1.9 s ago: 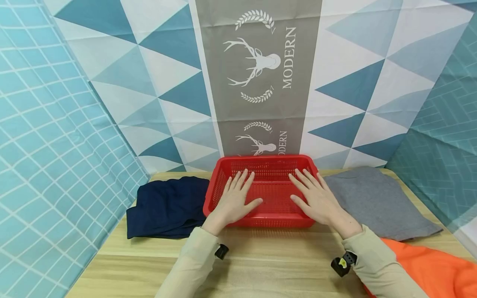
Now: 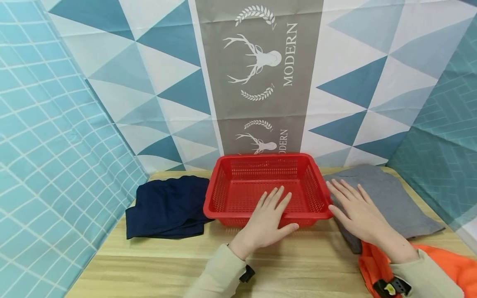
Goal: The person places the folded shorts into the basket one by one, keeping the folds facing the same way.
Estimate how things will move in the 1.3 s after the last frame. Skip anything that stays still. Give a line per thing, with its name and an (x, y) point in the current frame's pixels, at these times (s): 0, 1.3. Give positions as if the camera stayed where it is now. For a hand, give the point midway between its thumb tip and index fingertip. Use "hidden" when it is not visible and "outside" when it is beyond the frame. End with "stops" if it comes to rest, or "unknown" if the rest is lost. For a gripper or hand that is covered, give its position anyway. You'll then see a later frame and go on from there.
left hand: (291, 210) (321, 235)
right hand: (325, 198) (384, 211)

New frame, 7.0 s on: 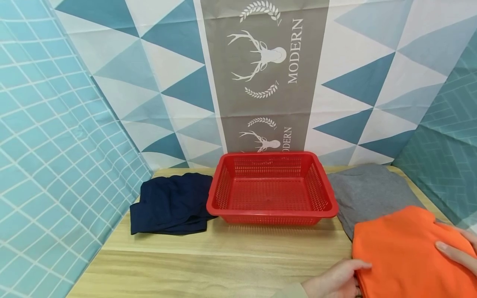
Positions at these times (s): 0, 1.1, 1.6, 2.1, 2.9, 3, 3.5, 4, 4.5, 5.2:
orange folded shorts: (414, 265) (403, 256) (391, 249) (374, 244) (353, 233) (349, 230) (331, 217) (319, 211) (308, 206) (295, 198)
left hand: (376, 269) (359, 246) (347, 233) (338, 228) (317, 211) (313, 209) (295, 195) (280, 186) (267, 181) (252, 168)

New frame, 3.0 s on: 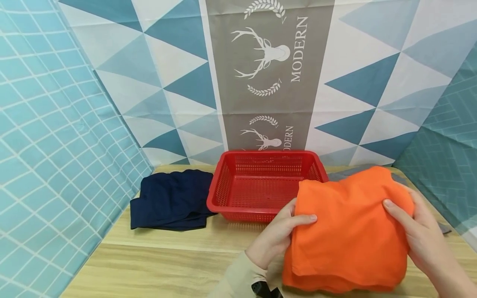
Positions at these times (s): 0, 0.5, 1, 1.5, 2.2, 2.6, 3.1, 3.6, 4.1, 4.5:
orange folded shorts: (349, 230) (332, 217) (320, 211) (308, 205) (296, 197) (291, 188) (287, 170) (281, 154) (278, 165) (277, 174)
left hand: (314, 208) (296, 194) (281, 185) (268, 180) (254, 166) (250, 156) (245, 138) (240, 129) (241, 146) (241, 159)
right hand: (385, 194) (372, 186) (358, 178) (344, 171) (326, 157) (320, 143) (316, 122) (309, 112) (301, 130) (296, 143)

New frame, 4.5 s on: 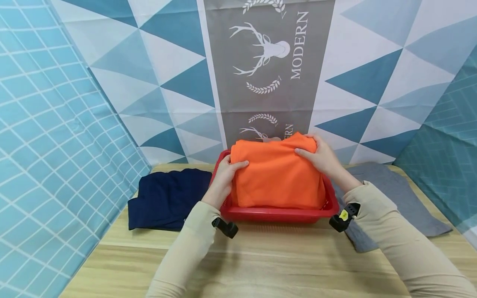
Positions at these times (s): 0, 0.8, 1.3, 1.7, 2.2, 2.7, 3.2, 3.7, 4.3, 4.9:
orange folded shorts: (277, 174) (272, 179) (270, 181) (269, 185) stops
left hand: (241, 158) (237, 164) (232, 167) (230, 168) (230, 163) (236, 160) (247, 160) (267, 168) (285, 177) (316, 189)
right hand: (297, 142) (297, 148) (295, 152) (295, 152) (299, 154) (302, 154) (316, 159) (329, 162) (355, 167) (376, 178)

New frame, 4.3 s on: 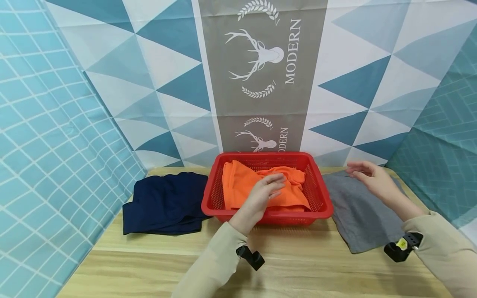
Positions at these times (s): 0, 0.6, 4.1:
gray folded shorts: (373, 209) (373, 209) (363, 204)
left hand: (280, 179) (310, 190) (344, 221)
right hand: (348, 169) (369, 179) unknown

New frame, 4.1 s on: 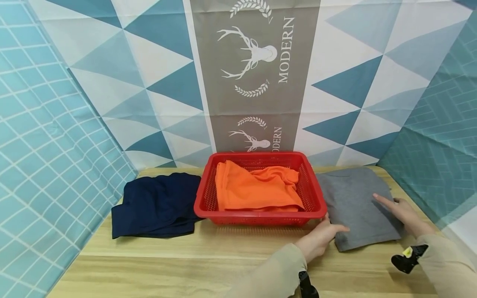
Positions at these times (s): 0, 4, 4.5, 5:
gray folded shorts: (358, 205) (377, 189) (355, 182) (325, 178)
left hand: (337, 221) (341, 200) (316, 185) (292, 177)

